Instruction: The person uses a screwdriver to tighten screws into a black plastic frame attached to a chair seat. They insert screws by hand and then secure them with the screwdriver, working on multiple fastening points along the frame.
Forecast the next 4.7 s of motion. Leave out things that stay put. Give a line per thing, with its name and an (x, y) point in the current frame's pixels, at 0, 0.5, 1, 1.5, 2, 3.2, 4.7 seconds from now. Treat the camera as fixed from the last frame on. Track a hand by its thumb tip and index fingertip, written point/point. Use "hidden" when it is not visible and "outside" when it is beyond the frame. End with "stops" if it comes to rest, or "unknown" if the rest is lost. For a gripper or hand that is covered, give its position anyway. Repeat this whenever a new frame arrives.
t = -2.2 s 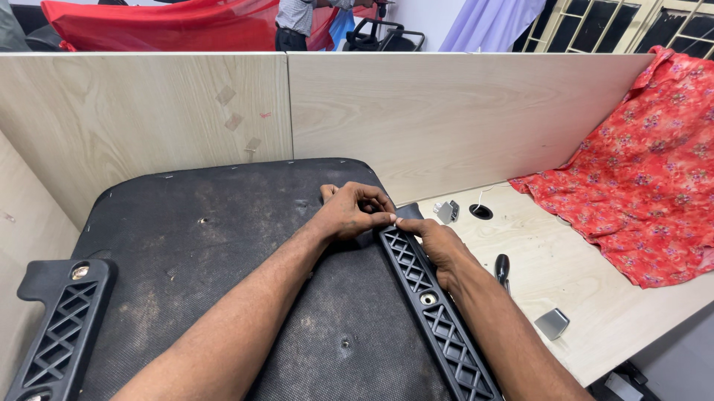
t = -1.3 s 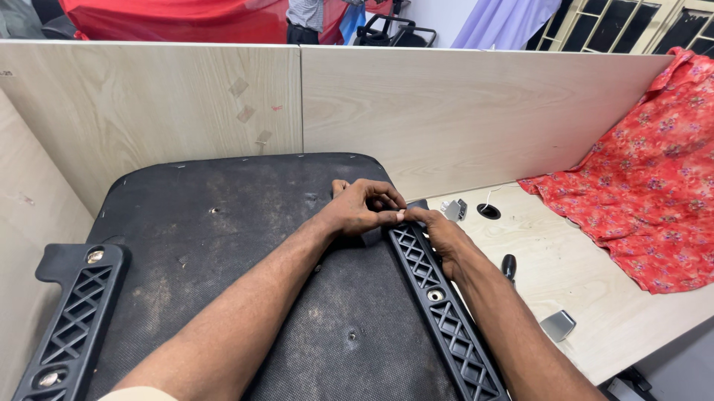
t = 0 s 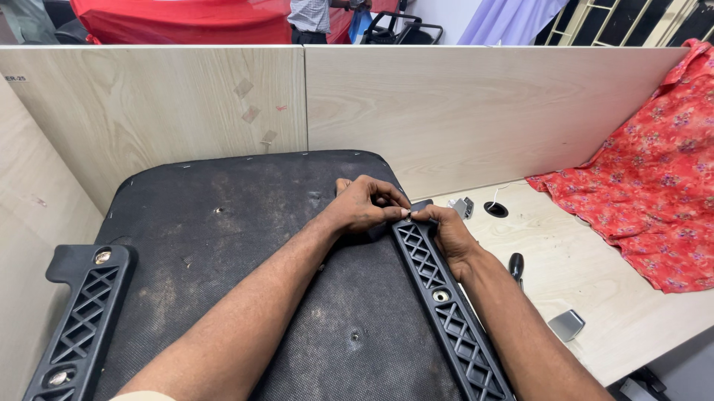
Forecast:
right hand: (415, 214)/(404, 223) (436, 226)/(415, 223) (425, 233)/(407, 216) (431, 227)/(417, 225) (433, 227)/(420, 227) (420, 219)/(410, 230) (425, 216)/(413, 223)

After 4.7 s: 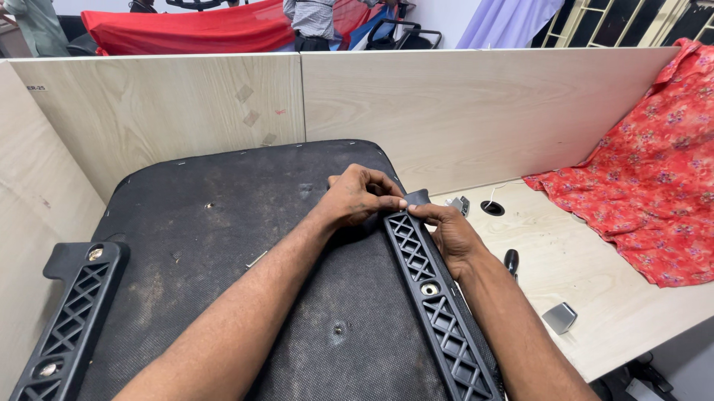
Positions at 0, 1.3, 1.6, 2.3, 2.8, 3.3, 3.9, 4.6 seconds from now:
left hand: (403, 204)/(396, 198) (388, 203)/(404, 185) (403, 205)/(398, 202) (399, 206)/(401, 203) (399, 211)/(400, 204) (398, 222)/(396, 210) (407, 222)/(402, 209) (401, 210)/(399, 211)

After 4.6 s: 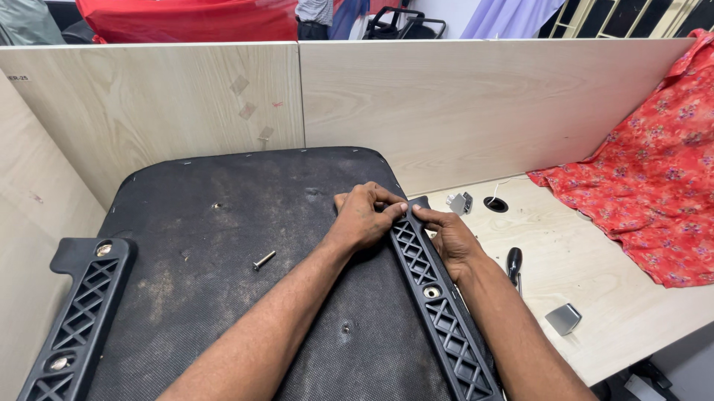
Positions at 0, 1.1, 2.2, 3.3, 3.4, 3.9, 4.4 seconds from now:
right hand: (415, 208)/(407, 222) (412, 227)/(405, 230) stops

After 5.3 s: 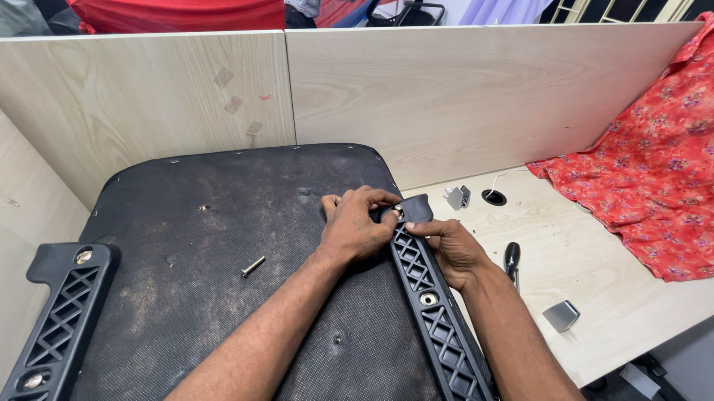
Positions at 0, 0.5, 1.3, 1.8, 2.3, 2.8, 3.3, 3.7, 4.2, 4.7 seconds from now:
left hand: (393, 217)/(399, 205) (400, 214)/(398, 209) (378, 211)/(396, 199) (392, 225)/(397, 192) (392, 220)/(393, 186) (386, 229)/(394, 208) (369, 233)/(408, 197) (393, 212)/(401, 204) (401, 222)/(395, 210) (441, 252)/(381, 203)
right hand: (410, 227)/(401, 229) (410, 226)/(398, 232) (428, 210)/(410, 218) (434, 198)/(413, 209) (433, 198)/(413, 211) (432, 202)/(415, 216) (424, 207)/(407, 223) (413, 213)/(405, 222) (409, 213)/(402, 219) (406, 216)/(395, 222)

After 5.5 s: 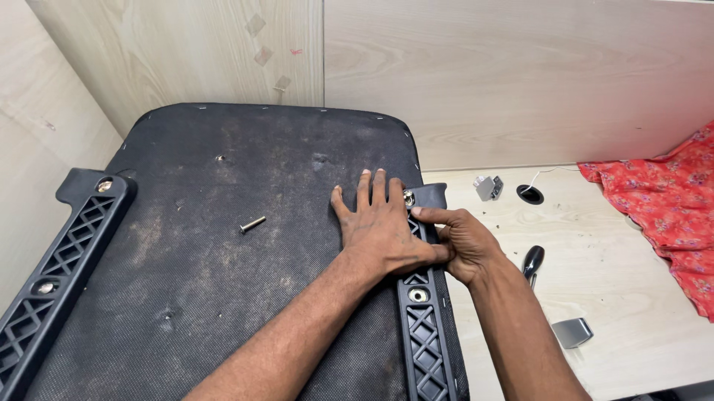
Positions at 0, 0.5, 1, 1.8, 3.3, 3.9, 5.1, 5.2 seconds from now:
left hand: (439, 257)/(393, 185) (433, 252)/(392, 181) (438, 234)/(398, 181) (408, 198)/(407, 195) (435, 175)/(447, 177) (447, 182)/(430, 180) (444, 163)/(424, 164) (444, 164)/(427, 164)
right hand: (419, 211)/(411, 216) (419, 202)/(409, 210) (425, 196)/(419, 210) (422, 199)/(414, 208) (436, 191)/(429, 204) (434, 200)/(441, 209) (426, 195)/(438, 216) (422, 197)/(436, 215)

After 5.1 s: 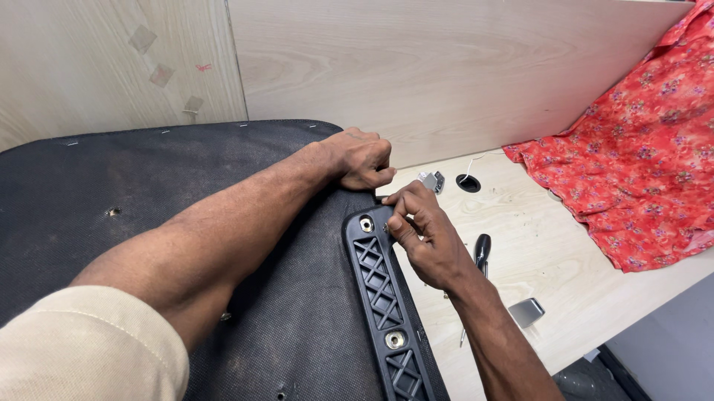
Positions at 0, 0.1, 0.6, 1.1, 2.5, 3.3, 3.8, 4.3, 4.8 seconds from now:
black plastic lattice frame: (388, 317) (388, 316) (388, 317) (389, 315) (391, 308) (394, 308) stops
black-handled screwdriver: (482, 255) (482, 255) (482, 255) (482, 255) (482, 255) (482, 255) (482, 255) (481, 256) (547, 193)
black-handled screwdriver: hidden hidden hidden hidden hidden hidden (512, 305) (473, 317) (473, 317)
left hand: (392, 172)/(371, 174) (392, 173)/(374, 174) (398, 181)/(371, 183) (366, 215)/(377, 196) (371, 240)/(377, 201) (375, 236)/(378, 200) stops
right hand: (385, 216)/(399, 234) (381, 219)/(398, 234) (376, 234)/(386, 236) (384, 230)/(397, 231) (436, 270)/(443, 271) (448, 299)/(470, 289) (464, 302)/(484, 308) (479, 278)/(486, 288) (480, 192)/(499, 173)

